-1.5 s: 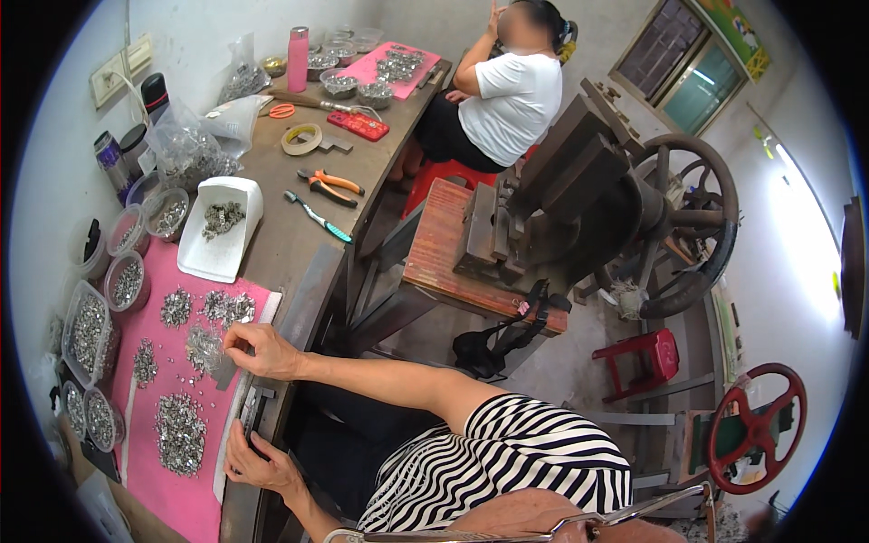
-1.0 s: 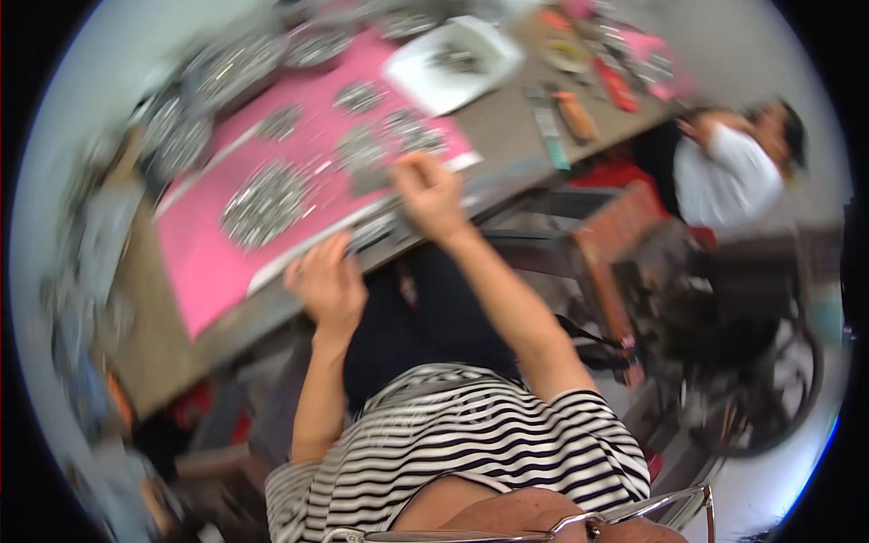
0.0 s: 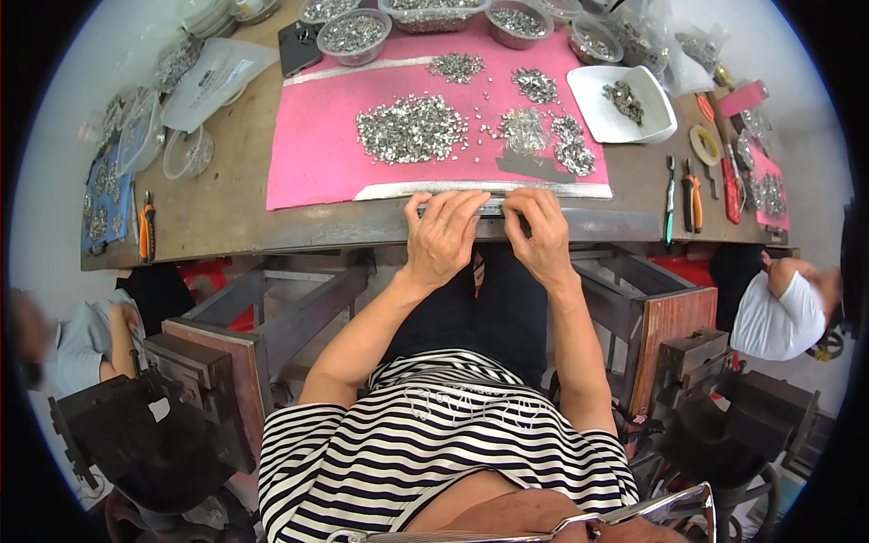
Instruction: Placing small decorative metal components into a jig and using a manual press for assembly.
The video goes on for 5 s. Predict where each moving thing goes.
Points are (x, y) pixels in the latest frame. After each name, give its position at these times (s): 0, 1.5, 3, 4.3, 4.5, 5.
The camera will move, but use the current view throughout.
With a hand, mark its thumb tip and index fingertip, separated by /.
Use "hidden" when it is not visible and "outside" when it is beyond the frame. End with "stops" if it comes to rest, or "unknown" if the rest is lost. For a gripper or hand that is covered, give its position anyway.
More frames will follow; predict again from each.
dark metal hinged jig: (486, 209) (478, 224) (496, 208) stops
right hand: (509, 208)/(512, 203) (634, 106)/(607, 82) (525, 154)/(531, 153) (516, 204)/(518, 202) (515, 205)/(518, 203) (510, 212)/(514, 206)

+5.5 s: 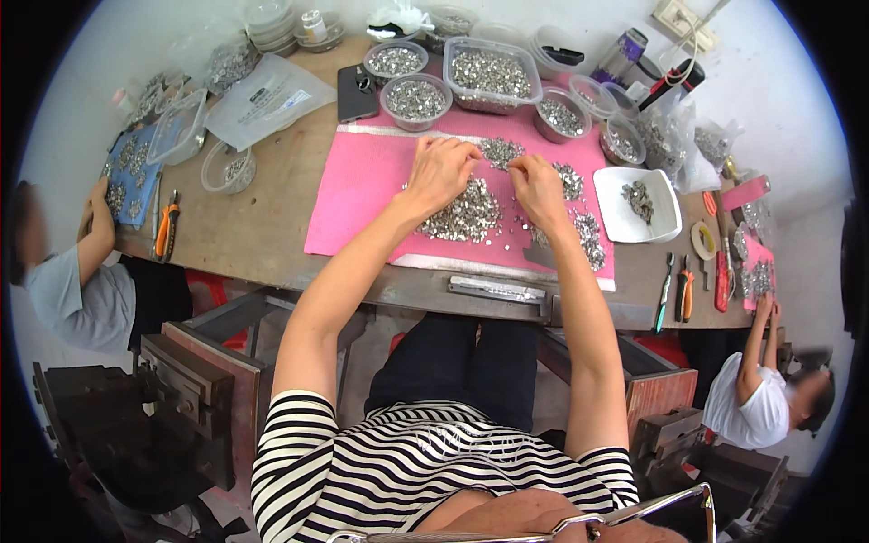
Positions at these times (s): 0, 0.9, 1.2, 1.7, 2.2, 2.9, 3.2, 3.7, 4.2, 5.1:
left hand: (475, 162)/(476, 159) (433, 161)/(434, 159) (430, 199)/(432, 187) (431, 191)/(426, 187) (434, 192)/(430, 187) (453, 255)/(453, 251) (475, 278)/(473, 273) (485, 287)/(482, 282) (488, 301)/(488, 287) (425, 206)/(421, 199)
right hand: (514, 172)/(514, 168) (498, 189)/(497, 185) (454, 184)/(451, 180) (458, 182)/(460, 179) (497, 243)/(500, 244) (503, 258)/(505, 253) (504, 288)/(507, 283) (510, 286)/(512, 277) (493, 235)/(492, 229) (444, 192)/(446, 185)

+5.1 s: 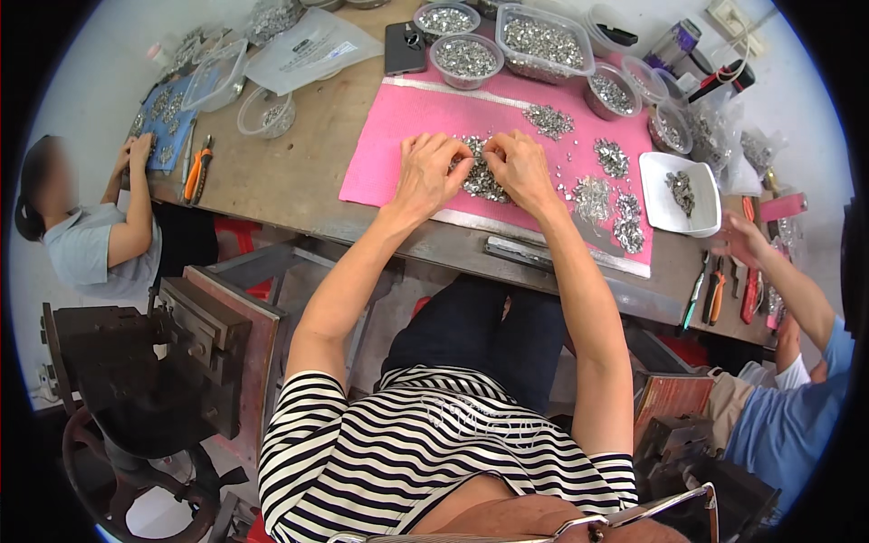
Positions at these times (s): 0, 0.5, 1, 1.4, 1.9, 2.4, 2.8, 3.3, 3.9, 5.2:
dark metal hinged jig: (525, 255) (525, 255) (525, 255) (525, 255) (525, 255) (545, 260) (544, 260) (541, 252) (525, 253) (531, 257)
left hand: (468, 164)/(465, 157) (477, 204)/(475, 200) (473, 197)/(473, 191) (479, 207)/(479, 201) (507, 229)/(509, 223) (531, 257)/(530, 253) (531, 257)/(531, 253) (530, 257)/(531, 251) (457, 166)/(463, 157) (448, 139)/(449, 133)
right hand: (489, 153)/(491, 147) (490, 154)/(493, 148) (492, 149)/(492, 144) (486, 154)/(486, 146) (530, 170)/(531, 167) (562, 235)/(566, 232) (549, 262)/(552, 258) (546, 260)/(549, 255) (546, 268)/(547, 258) (546, 216)/(553, 212)

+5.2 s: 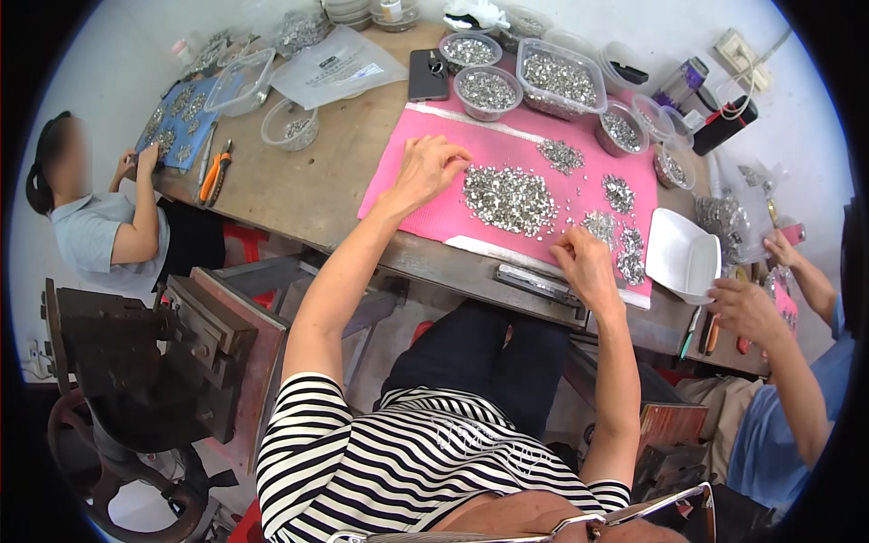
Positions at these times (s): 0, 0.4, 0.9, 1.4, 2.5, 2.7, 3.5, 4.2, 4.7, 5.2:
dark metal hinged jig: (539, 286) (539, 286) (539, 286) (542, 287) (557, 290) (557, 294) (550, 291) stops
left hand: (465, 167)/(466, 162) (466, 164)/(464, 163) (502, 242)/(501, 239) (531, 264)/(531, 260) (547, 287)/(547, 283) (549, 290)/(549, 284) (547, 300)/(556, 282) (548, 299)/(557, 284) (545, 297)/(554, 278) (545, 297)/(552, 276)
right hand: (554, 247)/(560, 243) (557, 259)/(559, 254) (565, 263)/(567, 260) (560, 292)/(565, 287) (580, 286)/(580, 282) (582, 289)/(582, 284) (526, 187)/(528, 185) (528, 178)/(527, 174) (564, 224)/(561, 222) (566, 296)/(570, 291)

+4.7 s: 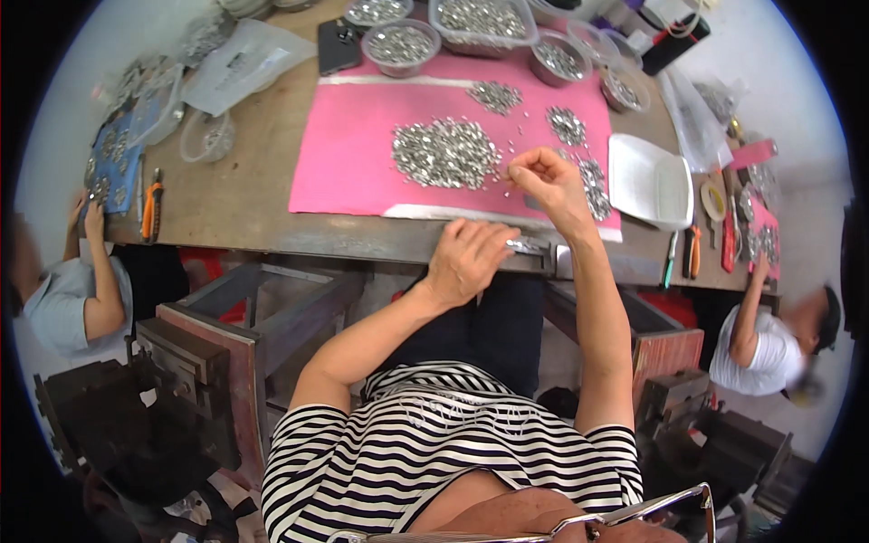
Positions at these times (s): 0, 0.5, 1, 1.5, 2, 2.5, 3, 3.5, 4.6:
dark metal hinged jig: (513, 246) (508, 242) (511, 243) (504, 239) (656, 377) (661, 408) (667, 411) stops
small silver link strip: hidden hidden (514, 240) (515, 240) (661, 380) (662, 411) (668, 416) (670, 416) hidden
left hand: (507, 251)/(513, 230) (507, 251)/(510, 227) (497, 250)/(520, 236) (472, 241)/(467, 217) (651, 350)/(671, 335) (679, 391)/(689, 390) (642, 431)/(680, 398) (640, 428)/(679, 404) (648, 430)/(681, 405)
right hand: (513, 170)/(510, 168) (530, 246)/(534, 240) (551, 261)/(557, 240) (542, 278)/(557, 242) (638, 415)/(660, 411) (641, 404)/(647, 426) outside outside outside

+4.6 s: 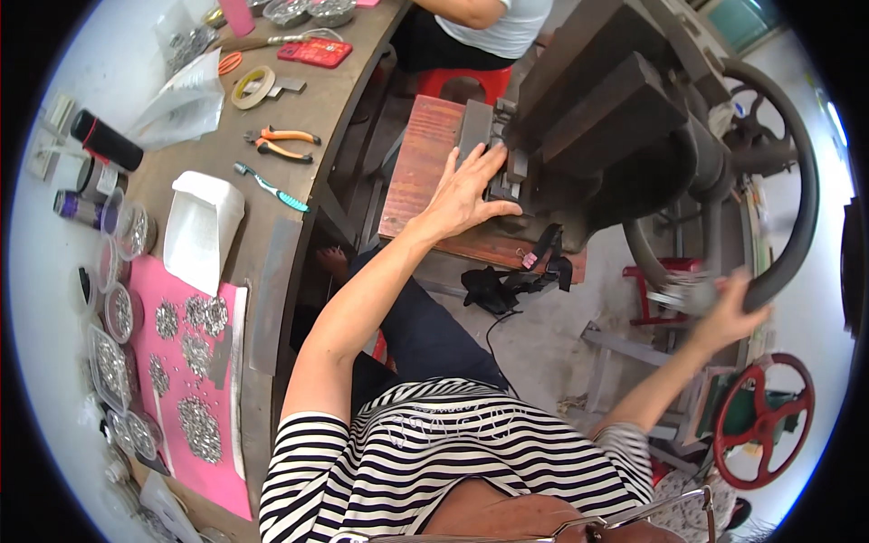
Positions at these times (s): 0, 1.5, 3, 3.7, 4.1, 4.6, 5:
dark metal hinged jig: (500, 170) (294, 345) (247, 416) stops
large dark press handwheel: (733, 170) (702, 191) stops
small silver link strip: hidden (298, 329) (251, 376) (208, 284) (190, 219) stops
left hand: (515, 214)/(498, 149) (303, 360)/(281, 354) (268, 442)/(259, 438) (260, 411)/(233, 418) stops
right hand: (757, 258)/(764, 265) (324, 312)/(296, 301) (261, 369)/(237, 353) (202, 316)/(190, 319) (235, 311)/(226, 311) (244, 315)/(237, 315) (244, 312)/(239, 312)

